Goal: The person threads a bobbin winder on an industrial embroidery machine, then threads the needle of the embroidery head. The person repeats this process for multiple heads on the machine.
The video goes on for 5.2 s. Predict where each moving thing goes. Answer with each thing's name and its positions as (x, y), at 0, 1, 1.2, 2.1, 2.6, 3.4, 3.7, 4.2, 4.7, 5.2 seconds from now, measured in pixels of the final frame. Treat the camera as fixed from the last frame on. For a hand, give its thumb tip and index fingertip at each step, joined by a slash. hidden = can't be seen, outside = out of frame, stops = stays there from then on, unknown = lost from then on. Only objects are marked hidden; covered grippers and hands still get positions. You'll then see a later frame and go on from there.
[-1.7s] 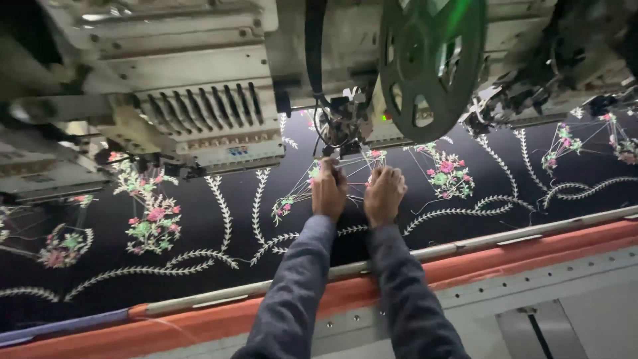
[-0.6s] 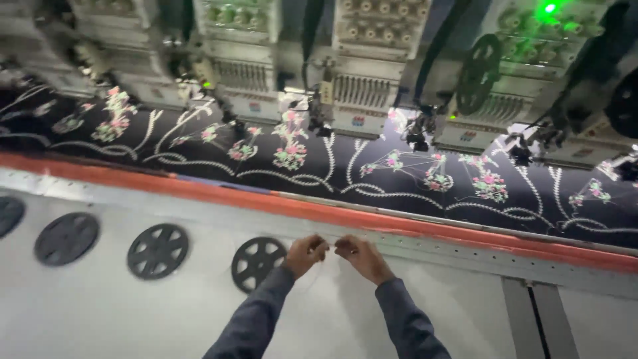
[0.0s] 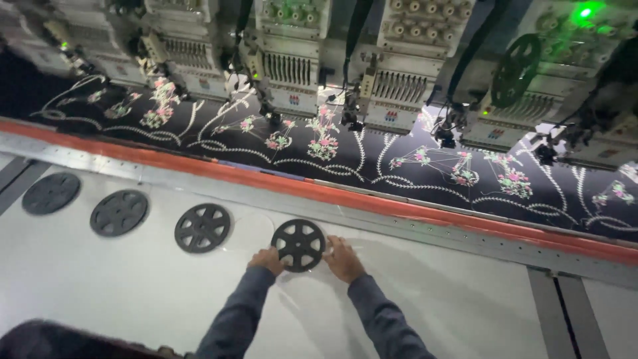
black spoked plastic reel: (298, 245) (300, 202) (308, 193) (378, 143) (333, 132) (362, 147) (343, 147) (327, 179) (363, 168) (335, 157)
left hand: (285, 261)/(273, 254) (292, 182)/(297, 181) (297, 177)/(303, 176) (316, 251)/(316, 254) (315, 152)/(318, 159) (323, 247)/(326, 263) (313, 182)/(324, 175) (306, 177)/(313, 185) (313, 258)/(321, 261) (326, 159)/(329, 168)
right hand: (323, 252)/(327, 237) (313, 196)/(328, 175) (330, 180)/(331, 171) (372, 171)/(377, 157) (338, 160)/(344, 150) (365, 166)/(367, 161) (350, 152)/(351, 147) (347, 170)/(350, 166) (373, 182)/(367, 171) (341, 167)/(338, 167)

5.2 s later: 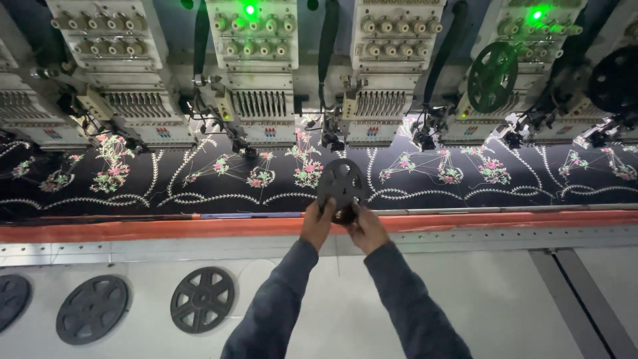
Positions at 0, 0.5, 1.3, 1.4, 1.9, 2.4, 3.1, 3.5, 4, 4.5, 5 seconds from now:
black spoked plastic reel: (341, 191) (326, 127) (336, 83) (336, 82) (336, 84) (346, 84) (353, 80) (350, 83) stops
left hand: (333, 197)/(337, 204) (323, 118)/(321, 124) (339, 72)/(335, 78) (331, 67)/(332, 77) (336, 84)/(332, 77) (341, 82)/(337, 74) (348, 81)/(341, 78) (345, 115)/(352, 111) (344, 130)/(365, 134) (339, 135)/(352, 143) (340, 154)/(354, 156)
right hand: (346, 198)/(342, 198) (351, 83)/(353, 73) (345, 77)/(343, 72) (345, 77)/(344, 73) (343, 80)/(346, 74) (349, 65)/(351, 59) (347, 70)/(363, 52) (356, 76)/(368, 47) (354, 67)/(347, 45) (357, 60)/(348, 43) (360, 54)/(351, 40)

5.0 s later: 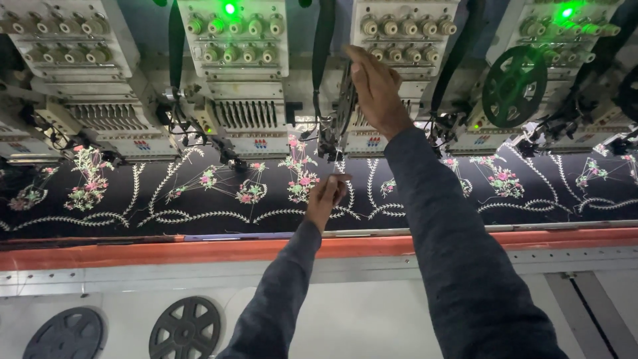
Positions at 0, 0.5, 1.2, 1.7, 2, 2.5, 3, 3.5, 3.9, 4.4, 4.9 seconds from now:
left hand: (335, 178)/(351, 180) (338, 179)/(354, 180) (348, 185)/(357, 189) (339, 180)/(341, 173) (345, 182)/(344, 176) (337, 184)/(338, 180) (333, 194)/(336, 191) (333, 213)/(333, 212) (325, 225)/(326, 222) (322, 218)/(321, 214) (320, 214)/(320, 213)
right hand: (357, 68)/(346, 48) (348, 100)/(337, 74) (336, 176)/(334, 168) (342, 180)/(341, 176) (339, 186)/(335, 183) (330, 206)/(328, 200) (339, 217)/(335, 212) (328, 210)/(327, 204) (324, 224)/(324, 217) (323, 216)/(324, 207) (323, 216)/(325, 207)

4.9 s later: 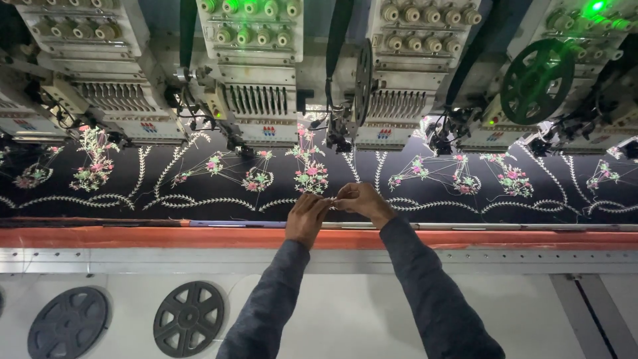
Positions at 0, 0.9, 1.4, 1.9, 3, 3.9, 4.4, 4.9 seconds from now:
left hand: (330, 205)/(330, 203) (335, 203)/(333, 203) (330, 218)/(323, 184) (338, 191)/(343, 185) (351, 188)/(353, 184) (349, 196)/(351, 191) (341, 201)/(344, 194) (338, 188)/(337, 184)
right hand: (334, 207)/(335, 197) (336, 204)/(346, 194) (339, 199)/(344, 191) (340, 201)/(339, 195) (342, 206)/(343, 192) (355, 209)/(343, 201) (342, 212)/(335, 202) (337, 194)/(338, 192)

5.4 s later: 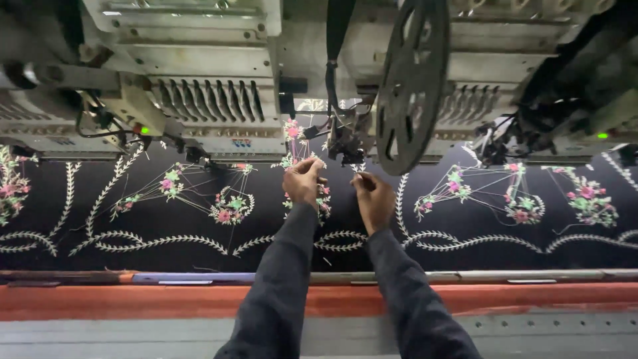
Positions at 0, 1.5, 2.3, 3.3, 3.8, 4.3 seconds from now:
left hand: (324, 163)/(318, 160) (328, 154)/(327, 153) (335, 157)/(332, 156) (338, 160)/(333, 156) stops
right hand: (356, 177)/(357, 175) (357, 171)/(357, 168) (356, 172)/(356, 170) (339, 161)/(341, 166) stops

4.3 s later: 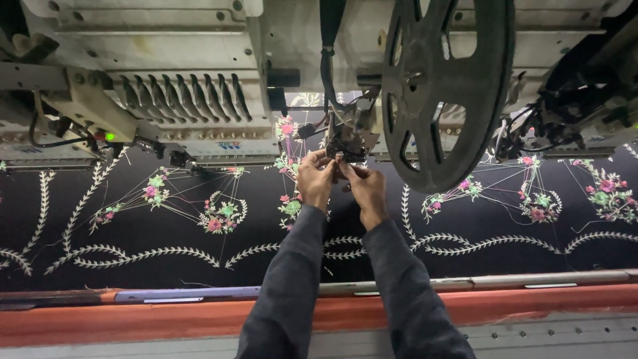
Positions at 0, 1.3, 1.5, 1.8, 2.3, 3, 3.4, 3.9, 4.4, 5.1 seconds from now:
left hand: (341, 161)/(333, 151) (339, 161)/(316, 144) (336, 161)/(316, 144) (338, 161)/(318, 145) (340, 162)/(319, 148) (340, 163)/(321, 149) (342, 162)/(321, 147) (340, 163)/(321, 149) (349, 176)/(346, 163) (345, 181)/(349, 162)
right hand: (336, 160)/(341, 166) (338, 162)/(341, 167) (338, 163)/(340, 168) (337, 161)/(339, 166) (351, 174)/(359, 156) (342, 176)/(344, 157) (352, 175)/(360, 158) (350, 178)/(358, 156) (354, 178)/(358, 157) (356, 180)/(357, 159)

